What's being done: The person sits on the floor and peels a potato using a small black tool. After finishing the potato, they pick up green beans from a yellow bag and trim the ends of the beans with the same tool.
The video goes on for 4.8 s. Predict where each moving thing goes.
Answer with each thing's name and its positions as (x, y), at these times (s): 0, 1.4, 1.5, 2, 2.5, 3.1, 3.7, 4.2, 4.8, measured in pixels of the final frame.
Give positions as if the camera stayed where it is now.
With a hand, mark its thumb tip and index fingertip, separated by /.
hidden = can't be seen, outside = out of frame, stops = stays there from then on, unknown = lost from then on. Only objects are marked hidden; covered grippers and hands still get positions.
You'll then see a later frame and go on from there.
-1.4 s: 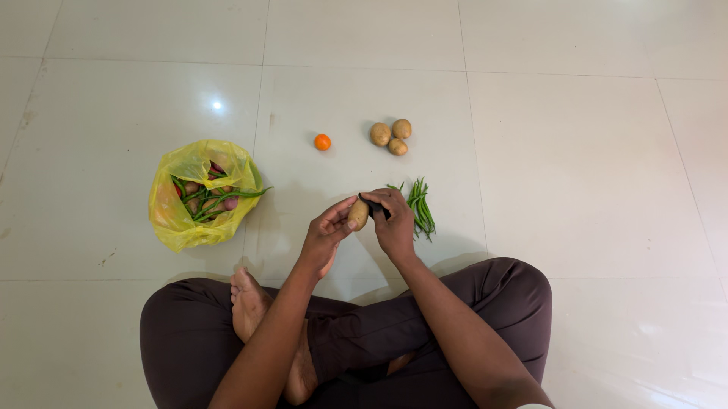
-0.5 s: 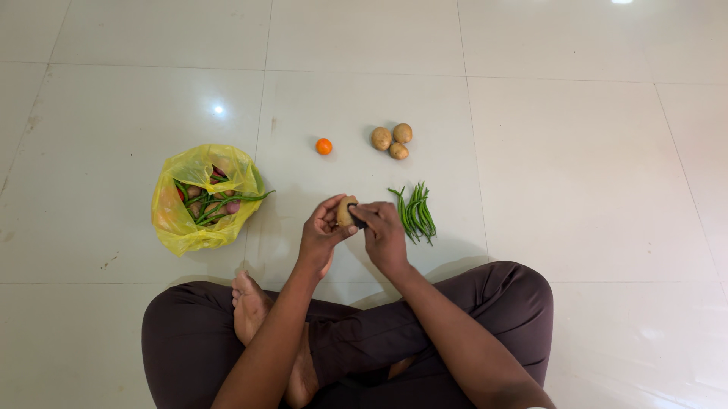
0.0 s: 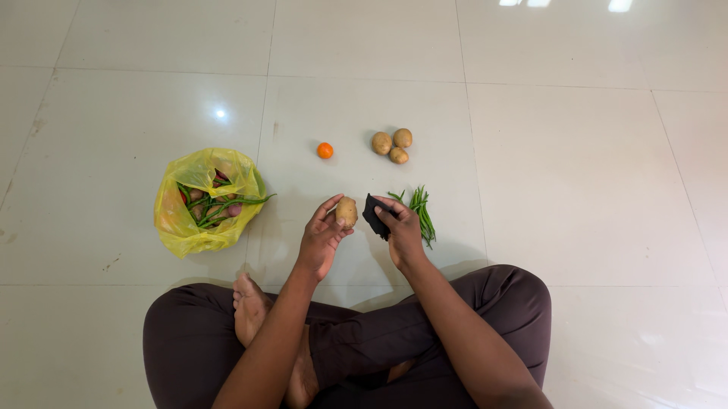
small black scrubbing pad: (377, 216) (368, 220) (370, 212) (356, 224) (354, 223) (368, 216) (369, 218) (354, 217) (369, 211)
left hand: (343, 219)/(343, 196) (333, 217)/(346, 200) (343, 227)/(352, 199) (357, 232)/(347, 202) (355, 233)/(346, 199) (352, 240)/(352, 204) (361, 238)/(354, 207) (348, 223)/(346, 203) (362, 235)/(356, 202)
right hand: (376, 209)/(372, 200) (370, 211)/(364, 203) (370, 209)/(366, 197) (368, 230)/(353, 216) (365, 229)/(349, 214) (369, 217)/(355, 205) (375, 220)/(358, 205) (364, 222)/(350, 206) (376, 217)/(362, 199)

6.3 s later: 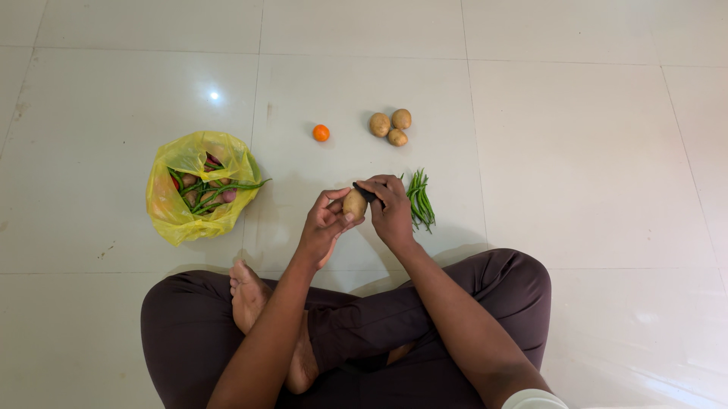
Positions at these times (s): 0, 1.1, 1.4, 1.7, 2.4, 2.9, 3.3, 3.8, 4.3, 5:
small black scrubbing pad: (366, 193) (361, 201) (345, 217) (358, 204) (353, 211) (353, 212) (357, 204) (365, 201) stops
left hand: (352, 215)/(350, 192) (362, 228)/(350, 188) (352, 221)/(340, 187) (357, 227)/(350, 191) (355, 222)/(349, 189) (357, 221)/(347, 191) (358, 227)/(352, 193) (353, 225)/(352, 195) (351, 213)/(347, 196) (350, 222)/(348, 189)
right hand: (377, 200)/(360, 183) (372, 204)/(354, 191) (353, 225)/(338, 212) (367, 208)/(351, 195) (361, 217)/(345, 205) (362, 220)/(347, 208) (372, 209)/(354, 200) (375, 202)/(357, 191) (368, 205)/(352, 195) (368, 207)/(357, 189)

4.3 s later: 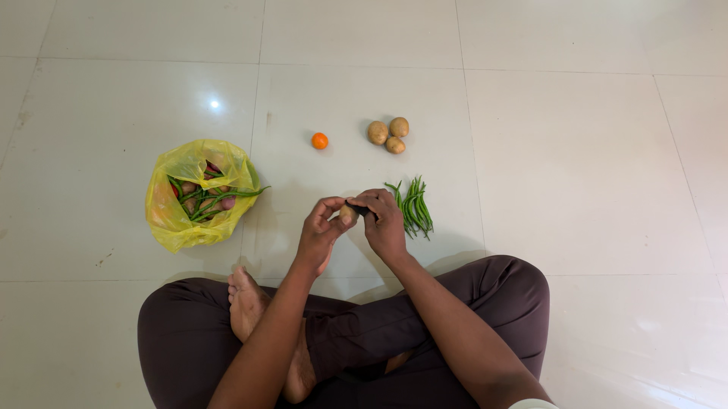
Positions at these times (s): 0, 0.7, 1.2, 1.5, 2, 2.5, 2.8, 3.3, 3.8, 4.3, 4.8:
left hand: (350, 217)/(346, 201) (349, 226)/(347, 194) (345, 220)/(341, 196) (349, 223)/(347, 197) (347, 219)/(346, 199) (349, 221)/(347, 200) (345, 214)/(342, 197) (345, 222)/(347, 197) (358, 231)/(349, 203) (355, 232)/(348, 201) (351, 224)/(343, 197)
right hand: (367, 210)/(351, 200) (367, 212)/(356, 194) (357, 222)/(342, 208) (369, 207)/(356, 192) (367, 213)/(353, 195) (367, 210)/(352, 193) (357, 219)/(344, 205) (364, 210)/(353, 195) (374, 209)/(357, 194) (371, 214)/(353, 204) (362, 218)/(348, 204)

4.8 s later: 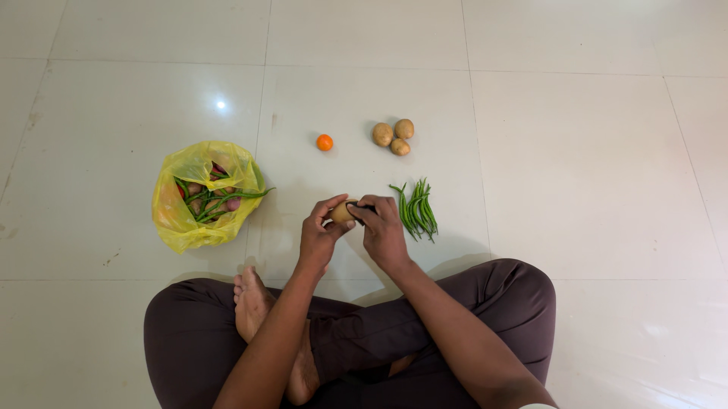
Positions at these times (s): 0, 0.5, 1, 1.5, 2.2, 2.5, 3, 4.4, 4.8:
small black scrubbing pad: (356, 210) (360, 210) (355, 212) (351, 225) (347, 213) (365, 207) (361, 208) (357, 213) (366, 211)
left hand: (354, 225)/(346, 198) (361, 230)/(343, 196) (354, 226)/(333, 196) (343, 218)/(327, 196) (352, 219)/(339, 199) (363, 232)/(352, 206) stops

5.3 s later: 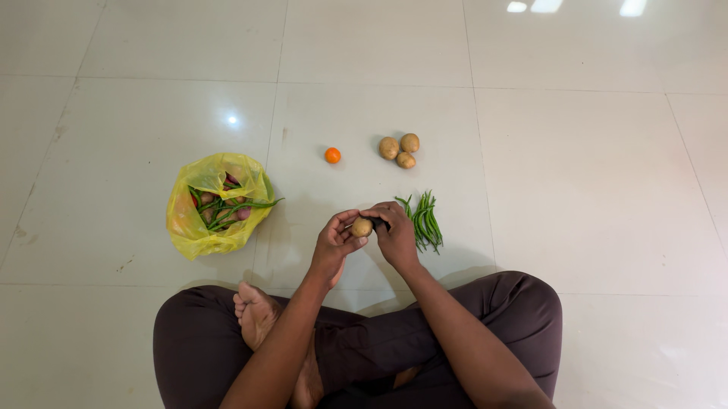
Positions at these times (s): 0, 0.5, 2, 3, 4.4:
brown potato: (362, 227) (358, 226) (395, 144) stops
small black scrubbing pad: (378, 223) (372, 225) (475, 176) (427, 200) (363, 251)
left hand: (366, 239)/(357, 211) (367, 241)/(360, 210) (402, 159)/(385, 131) (378, 212)/(372, 195) (218, 204)/(210, 195)
right hand: (378, 225)/(364, 212) (378, 228)/(361, 216) (474, 171)/(468, 159) (430, 204)/(418, 195) (366, 253)/(363, 253)

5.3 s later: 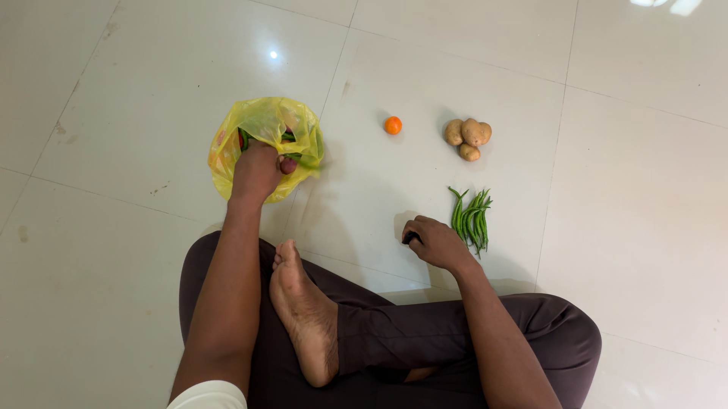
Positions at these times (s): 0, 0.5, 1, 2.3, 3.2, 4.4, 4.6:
small black scrubbing pad: (409, 237) (414, 238) (425, 236) (432, 242) (435, 219) (449, 217) (448, 215)
small bunch of green beans: (283, 156) (243, 156) (330, 185) (419, 218) (400, 218) (408, 233) (409, 233)
left hand: (279, 158)/(277, 155) (239, 147)/(234, 138) (301, 178)/(304, 167) (403, 201)/(413, 195) (398, 201)/(411, 201) (404, 199)/(430, 222) (404, 198)/(430, 223)
right hand: (413, 240)/(408, 238) (416, 240)/(411, 239) (424, 234)/(408, 232) (413, 218)/(409, 223) (411, 219)/(425, 212) (434, 217)/(430, 209) (429, 216)/(430, 210)

